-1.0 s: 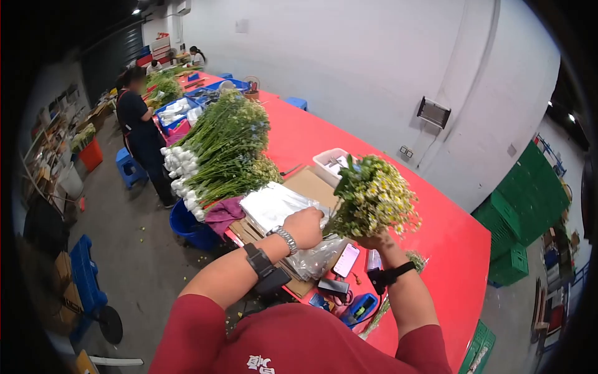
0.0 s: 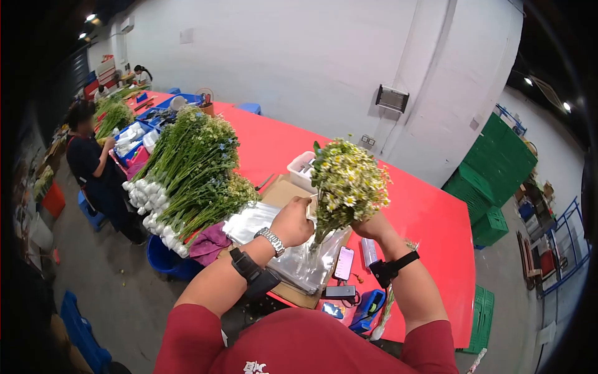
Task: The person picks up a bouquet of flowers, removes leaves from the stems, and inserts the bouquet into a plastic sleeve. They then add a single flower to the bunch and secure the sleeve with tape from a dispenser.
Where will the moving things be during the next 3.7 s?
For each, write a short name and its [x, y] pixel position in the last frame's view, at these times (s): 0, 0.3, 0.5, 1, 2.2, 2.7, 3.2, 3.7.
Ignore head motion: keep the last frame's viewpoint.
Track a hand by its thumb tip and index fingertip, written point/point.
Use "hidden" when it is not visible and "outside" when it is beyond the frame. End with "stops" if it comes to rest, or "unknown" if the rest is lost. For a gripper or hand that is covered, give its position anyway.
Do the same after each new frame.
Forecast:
bouquet of white and yellow daisies: [346, 190] [339, 191] [337, 191] [334, 196] [353, 191] [350, 187] [331, 228] [325, 197]
clear plastic flower sleeve: [323, 245] [317, 246] [311, 244] [307, 247] [319, 232] [326, 220] [323, 248] [330, 235]
left hand: [309, 219]/[311, 201] [302, 222]/[305, 205] [295, 221]/[299, 198] [291, 227]/[296, 203] [307, 195]/[309, 171] [313, 176]/[310, 145] [324, 255]/[316, 221] [328, 224]/[331, 207]
right hand: [343, 214]/[340, 205] [338, 228]/[333, 216] [341, 229]/[336, 224] [340, 233]/[334, 226] [370, 196]/[362, 183] [392, 196]/[390, 164] [377, 233]/[392, 215] [317, 286]/[330, 266]

